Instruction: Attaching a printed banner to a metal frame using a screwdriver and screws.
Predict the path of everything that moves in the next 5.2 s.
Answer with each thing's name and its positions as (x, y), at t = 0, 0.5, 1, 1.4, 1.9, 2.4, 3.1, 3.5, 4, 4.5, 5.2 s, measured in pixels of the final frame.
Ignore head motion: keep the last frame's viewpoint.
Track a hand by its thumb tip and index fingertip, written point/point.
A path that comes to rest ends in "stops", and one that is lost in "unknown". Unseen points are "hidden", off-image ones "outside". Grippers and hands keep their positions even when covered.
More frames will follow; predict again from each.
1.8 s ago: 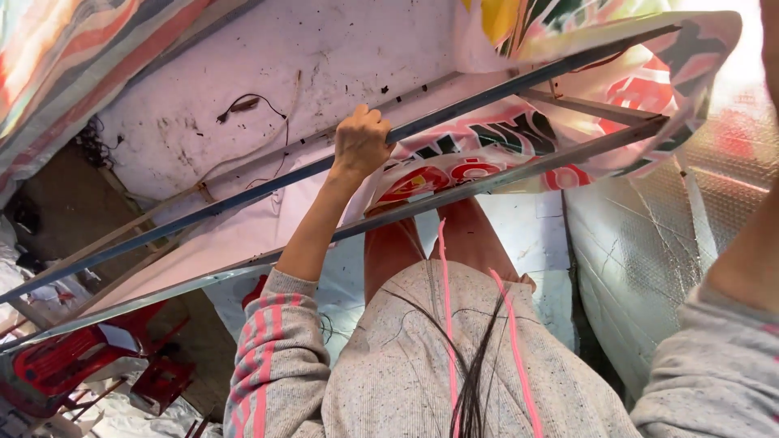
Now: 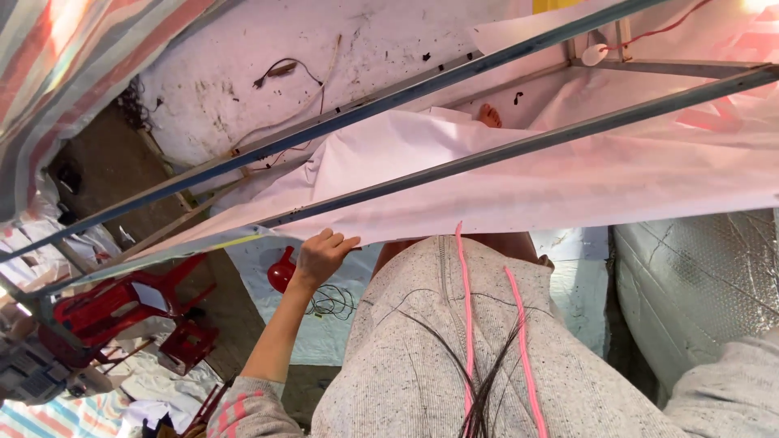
printed vinyl banner: (475, 183) (479, 150) (501, 150) (508, 150) (451, 179) (420, 207) (436, 207) (428, 211) (419, 211) (433, 213) (515, 197)
blue and orange screwdriver: hidden hidden hidden hidden (537, 262) (535, 271) (532, 284) (519, 289) (503, 294) (504, 289) (662, 192)
left hand: (357, 240)/(350, 246) (389, 205)/(380, 207) (409, 188)/(405, 191) (397, 176)/(393, 182) (400, 177)/(394, 181) (402, 183)/(395, 180) (410, 186)/(404, 188) (410, 187)/(408, 188) (411, 183)/(409, 182) (407, 186)/(405, 189) (441, 188)/(434, 191)

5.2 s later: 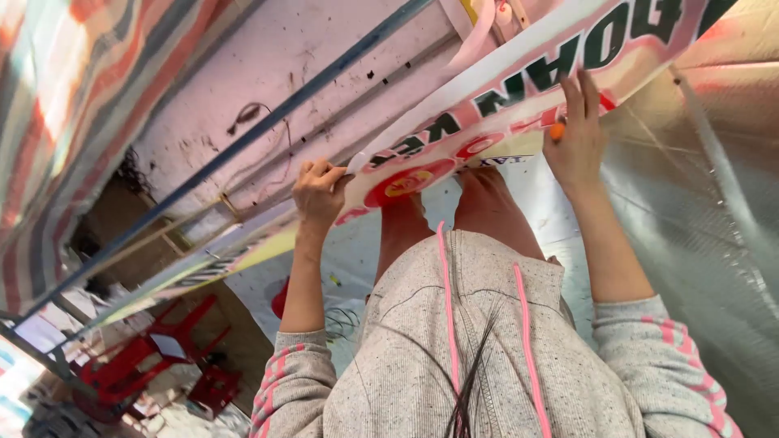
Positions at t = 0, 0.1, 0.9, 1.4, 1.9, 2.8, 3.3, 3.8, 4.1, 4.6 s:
printed vinyl banner: (420, 164) (427, 154) (414, 147) (398, 144) (385, 151) (408, 133) (414, 126) (421, 117) (420, 129) (411, 124)
blue and orange screwdriver: (559, 130) (559, 93) outside outside outside outside outside outside outside outside
left hand: (351, 169)/(345, 174) (356, 175)/(353, 177) (344, 152)/(338, 154) (346, 160)/(338, 154) (345, 161)/(326, 151) (342, 161)/(328, 154) (339, 159)/(329, 153) (323, 166)/(306, 162) (328, 156)/(320, 139) (381, 134)/(369, 125)
right hand: (564, 125)/(562, 76) (580, 87)/(553, 20) (622, 10)/outside (620, 17)/(641, 8) (621, 6)/(647, 2) (614, 4)/outside outside (603, 3)/outside (601, 6)/outside (600, 0)/outside

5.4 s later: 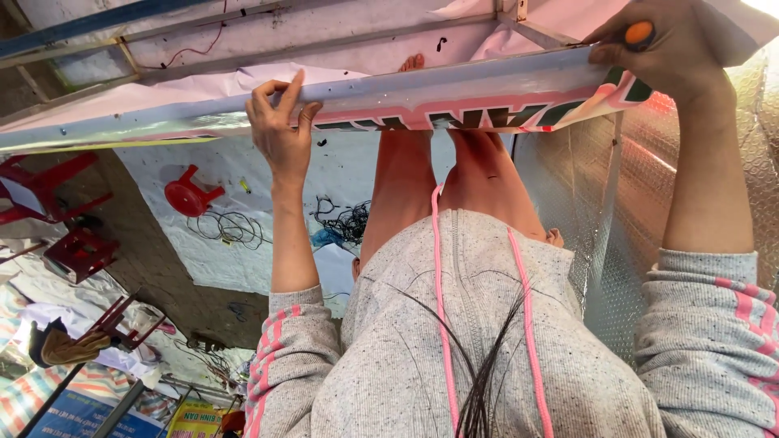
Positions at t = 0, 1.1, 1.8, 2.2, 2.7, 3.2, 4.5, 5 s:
printed vinyl banner: (359, 103) (353, 106) (380, 97) (360, 93) (355, 95) (363, 89) (371, 92) (376, 95)
blue and orange screwdriver: (639, 34) hidden hidden (614, 102) (642, 68) (641, 67) (634, 53) (628, 52)
left hand: (318, 97)/(298, 71) (513, 69)/(535, 59) (526, 50)/(550, 35) (508, 70)/(525, 61) (521, 73)/(526, 64) (522, 66)/(527, 59) (557, 48)/(570, 29) (565, 66)/(562, 61)
right hand: (589, 54)/(593, 44) (590, 52)/(602, 60) unknown

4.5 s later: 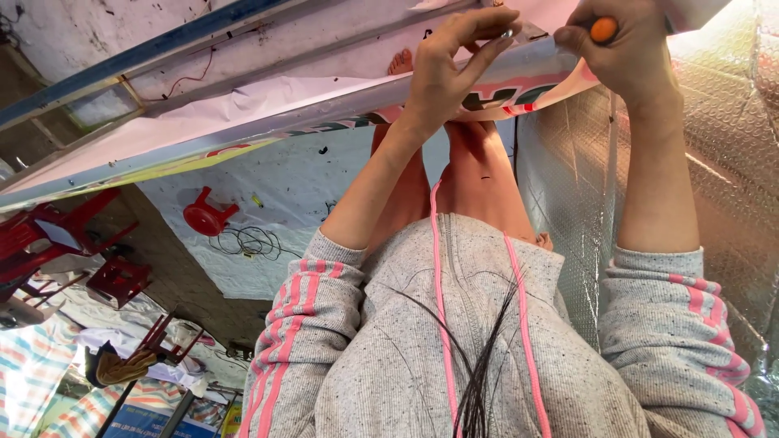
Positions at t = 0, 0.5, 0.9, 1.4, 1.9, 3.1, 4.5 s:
printed vinyl banner: (335, 109) (341, 112) (338, 113) (335, 116) (325, 121) (318, 130) (288, 135)
blue and orange screwdriver: (604, 29) (599, 28) (596, 26) (598, 23) (597, 23) (603, 30) (545, 137)
left hand: (509, 43)/(516, 23) (523, 59)/(517, 55) (520, 57)/(521, 51) (516, 50)/(519, 42) (517, 57)/(517, 50) (520, 71)/(524, 57) (496, 51)/(502, 33)
right hand: (554, 29)/(569, 38) (555, 27)/(562, 35) (552, 27)/(559, 32) (554, 25)/(560, 29) (553, 25)/(561, 28) (556, 26)/(569, 33) (635, 158)/(586, 160)

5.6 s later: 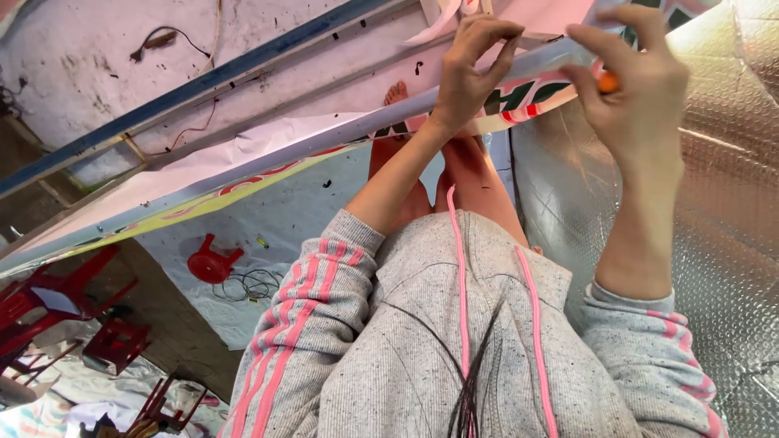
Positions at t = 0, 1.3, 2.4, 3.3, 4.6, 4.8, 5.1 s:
printed vinyl banner: (335, 140) (347, 124) (372, 130) (364, 141) (346, 158) (338, 160) (336, 160)
blue and orange screwdriver: (607, 83) (588, 48) (583, 26) (580, 30) (676, 126) (666, 130) (655, 126)
left hand: (516, 48)/(520, 32) (526, 42)/(533, 29) (538, 53)/(544, 40) (540, 60)/(552, 50) (530, 63)/(536, 25) stops
right hand: (564, 60)/(579, 33) (553, 33)/(584, 35) (552, 36)/(558, 39) (547, 32)/(557, 41) (713, 141)/(742, 126) (702, 141)/(724, 127) (682, 135)/(705, 126)

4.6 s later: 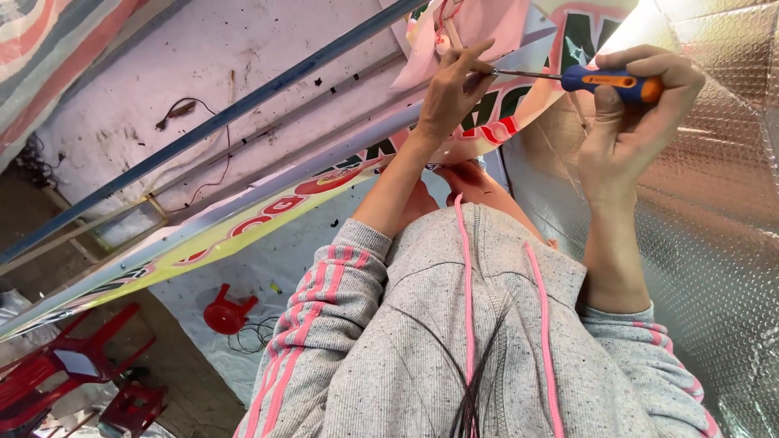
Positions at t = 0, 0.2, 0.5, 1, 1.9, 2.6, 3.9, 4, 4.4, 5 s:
blue and orange screwdriver: (584, 80) (578, 85) (570, 84) (559, 80) (543, 76) (541, 76) (547, 67) (547, 66) (546, 56) (532, 78)
left hand: (493, 76)/(489, 42) (495, 77)/(488, 40) (495, 76)/(489, 43) (494, 76)/(489, 48) (494, 73)/(488, 51) (495, 71)/(489, 52) (499, 71)/(497, 51) (502, 71)/(501, 51) stops
right hand: (611, 84)/(635, 72) (603, 86)/(623, 76) (589, 85)/(609, 78) (574, 79)/(592, 76) (558, 77)/(575, 72) (553, 79)/(566, 72) (555, 68)/(572, 62) (555, 69)/(572, 62) (578, 63)/(573, 18) (523, 54)/(538, 61)

